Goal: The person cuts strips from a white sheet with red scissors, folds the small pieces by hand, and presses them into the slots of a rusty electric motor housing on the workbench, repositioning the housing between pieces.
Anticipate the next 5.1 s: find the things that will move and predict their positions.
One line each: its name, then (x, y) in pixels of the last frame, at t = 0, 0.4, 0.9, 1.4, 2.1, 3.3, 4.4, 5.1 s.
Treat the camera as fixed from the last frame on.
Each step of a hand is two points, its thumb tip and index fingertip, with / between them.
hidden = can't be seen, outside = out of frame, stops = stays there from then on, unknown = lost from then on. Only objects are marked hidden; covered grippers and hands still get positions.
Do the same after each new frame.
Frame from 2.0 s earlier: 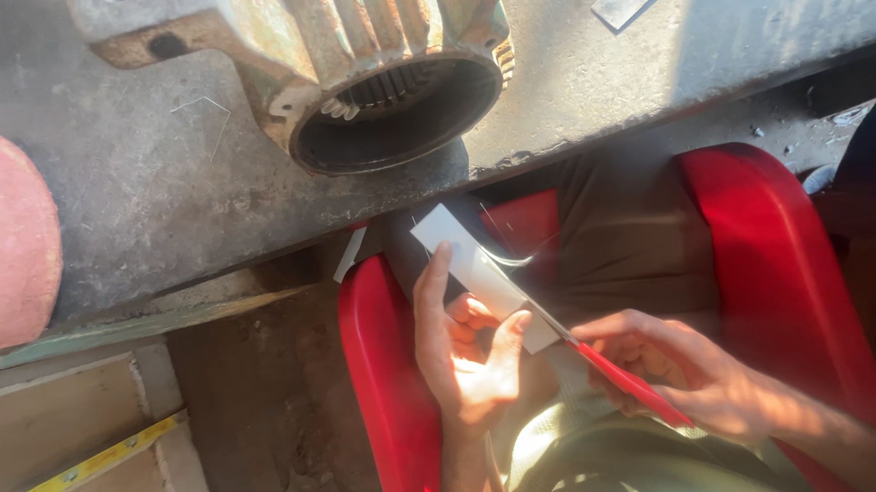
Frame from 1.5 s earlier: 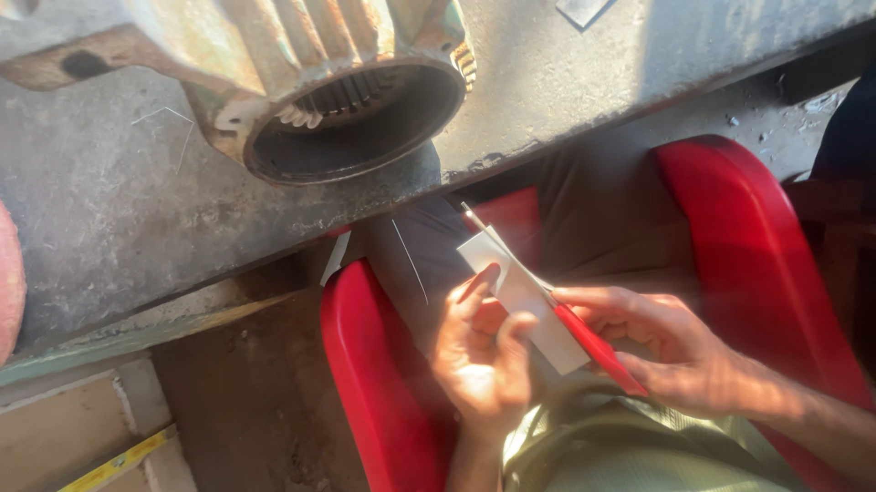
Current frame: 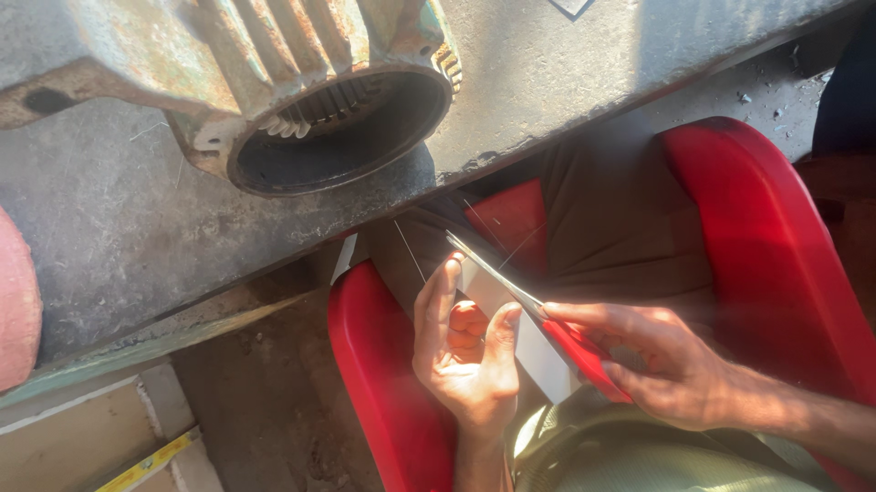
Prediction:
white paper strip: (520, 332) (527, 331) (489, 307) (474, 310) (521, 311) (543, 318) (552, 354) (556, 354)
red-handled scissors: (550, 320) (557, 310) (706, 114) outside outside outside outside hidden
left hand: (510, 310)/(455, 264) (513, 307)/(456, 259) (487, 297)/(390, 250) (472, 300)/(386, 247) (510, 293)/(459, 240) (518, 278)/(512, 259) (532, 311)/(522, 295) (531, 322)/(535, 296)
right hand: (594, 371)/(554, 306) (604, 366)/(563, 296) (742, 130)/(750, 77) outside (508, 259)/(494, 239) (534, 280)/(533, 274) (566, 293)/(560, 290) (569, 290)/(567, 288)

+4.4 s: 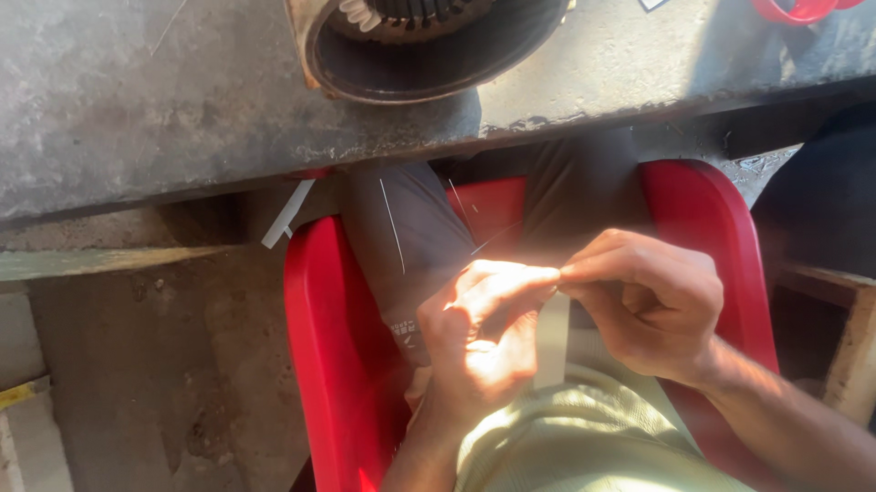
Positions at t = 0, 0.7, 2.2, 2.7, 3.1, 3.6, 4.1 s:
left hand: (540, 288)/(546, 268) (533, 300)/(553, 272) (533, 300)/(545, 279) (549, 293)/(546, 278) (550, 296)/(549, 277) (549, 305)/(555, 285) (545, 299)/(553, 284)
right hand: (569, 279)/(570, 273) (574, 275)/(578, 272) (573, 277)/(575, 274) (578, 276)/(580, 276) (582, 281)/(579, 276) (581, 288)/(584, 283) (586, 282)/(585, 280)

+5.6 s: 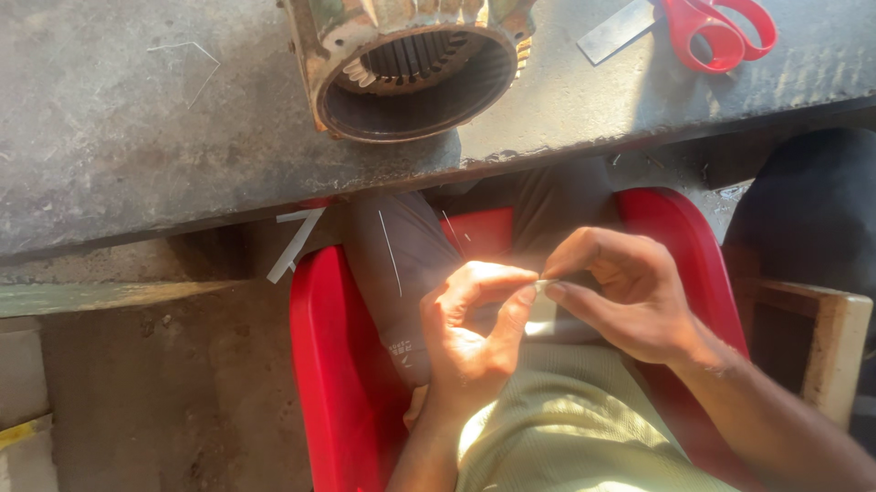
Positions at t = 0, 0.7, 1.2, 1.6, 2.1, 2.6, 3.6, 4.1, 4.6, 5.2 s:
white paper strip: (542, 306) (541, 323) (515, 248) (532, 326) (533, 309) (539, 320) (540, 332) (539, 333) (537, 328) (541, 325)
left hand: (529, 288)/(529, 275) (526, 294)/(529, 285) (440, 280)/(433, 267) (478, 271)/(477, 243) (516, 268)/(509, 249) (523, 272)/(520, 257) (529, 301)/(534, 278) (535, 296)/(531, 284) (521, 313)/(532, 284) (527, 299)/(531, 279)
right hand: (555, 293)/(551, 284) (558, 294)/(554, 290) (574, 249)/(574, 235) (556, 289)/(554, 275) (546, 273)/(534, 263) (538, 278)/(537, 266) (553, 294)/(555, 285) (558, 287)/(555, 283) (554, 300)/(560, 283) (564, 284)/(564, 280)

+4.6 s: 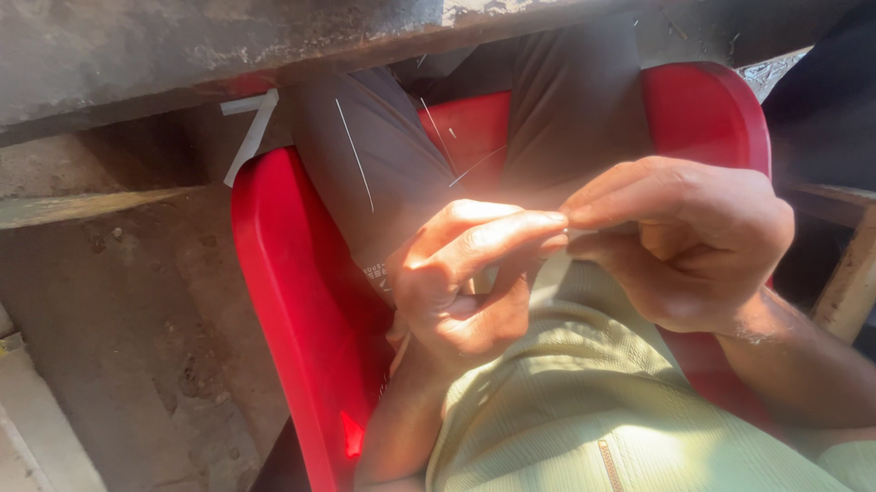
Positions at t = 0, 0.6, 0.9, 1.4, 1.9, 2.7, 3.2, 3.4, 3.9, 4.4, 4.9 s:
white paper strip: (550, 273) (557, 271) (563, 264) (560, 260) (556, 268) (546, 241) (561, 227) (556, 145) (584, 54) outside outside
left hand: (528, 250)/(551, 217) (540, 235)/(553, 213) (548, 219)/(539, 216) (558, 233)/(547, 205) (531, 244)/(550, 222) (535, 222)/(534, 215) (533, 219)/(567, 181) (526, 153)/(524, 147) (567, 118)/(592, 76) (660, 9)/outside outside
right hand: (573, 231)/(587, 210) (589, 210)/(594, 207) (586, 208)/(587, 205) (590, 215)/(591, 200) (590, 211)/(585, 207) (569, 215)/(569, 196) (598, 194)/(592, 193) outside outside outside outside

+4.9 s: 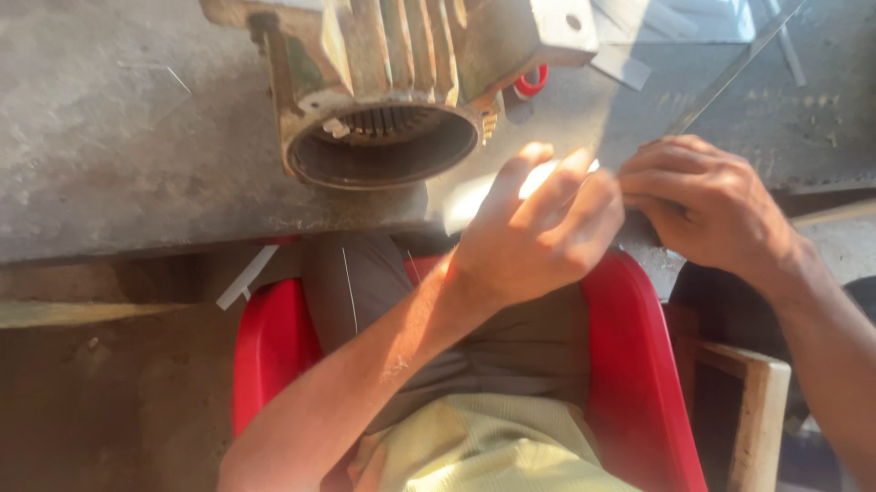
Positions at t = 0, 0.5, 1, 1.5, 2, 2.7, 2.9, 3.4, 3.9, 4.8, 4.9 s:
white paper strip: (520, 189) (478, 189) (491, 189) (489, 188) (484, 195) (484, 194) (470, 196) (468, 198) (469, 195) stops
steel ruler: (732, 75) (712, 97) (679, 87) (648, 109) (567, 185) (622, 88) (623, 88) (619, 105) (661, 101) (719, 68) (701, 65)
left hand: (590, 206)/(595, 191) (552, 218)/(555, 198) (526, 215)/(551, 174) (535, 206)/(549, 176) (525, 201)/(529, 190) (524, 204)/(539, 167) (511, 212)/(525, 173) (515, 206)/(520, 186) (520, 195)/(520, 187) (513, 201)/(522, 171) (513, 212)/(529, 172)
right hand: (635, 197)/(621, 180) (604, 191)/(595, 187) (578, 158)/(572, 155) (577, 164)/(570, 161) (584, 168)/(579, 167) (553, 146)/(551, 147) (547, 151)/(540, 149) (549, 156)/(543, 157) (558, 167)/(543, 160) (568, 165)/(559, 159) (565, 158)/(560, 153)

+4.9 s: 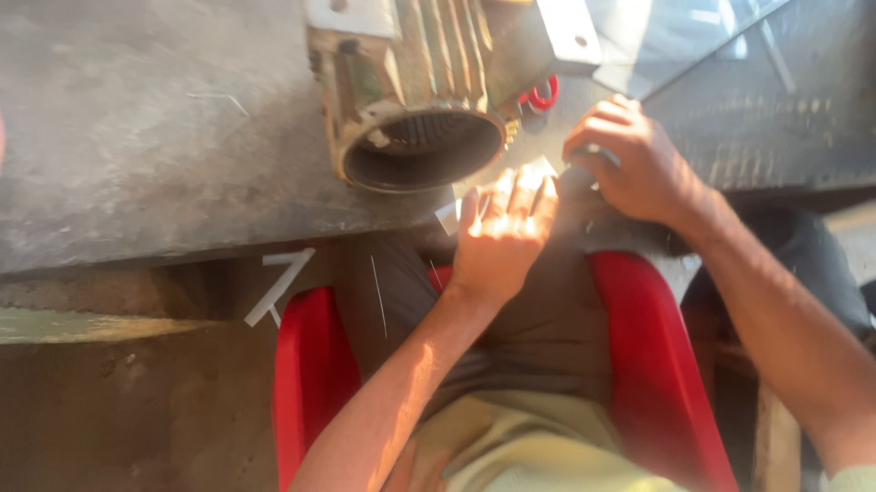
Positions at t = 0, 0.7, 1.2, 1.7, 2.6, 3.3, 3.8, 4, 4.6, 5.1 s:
white paper strip: (493, 194) (480, 195) (538, 199) (481, 189) (522, 174) (495, 190) (503, 186) stops
steel ruler: (691, 66) (666, 82) (688, 72) (684, 73) (685, 72) (669, 79) (670, 78) (668, 75) (576, 165) (658, 104)
left hand: (531, 211)/(544, 173) (536, 229)/(550, 192) (573, 279)/(592, 261) (480, 246)/(501, 223) (477, 234)/(491, 213) (546, 213)/(552, 176) (547, 210)/(566, 163) (549, 209)/(568, 160) (534, 215)/(554, 179) (535, 212)/(555, 178)
right hand: (576, 159)/(572, 155) (553, 153)/(549, 147) (586, 134)/(580, 128) (592, 138)/(588, 129) (594, 137)/(589, 130) (585, 150)/(583, 146) (577, 150)/(574, 144) (574, 147)/(568, 143) (576, 149)/(572, 148) (586, 159)/(578, 161)

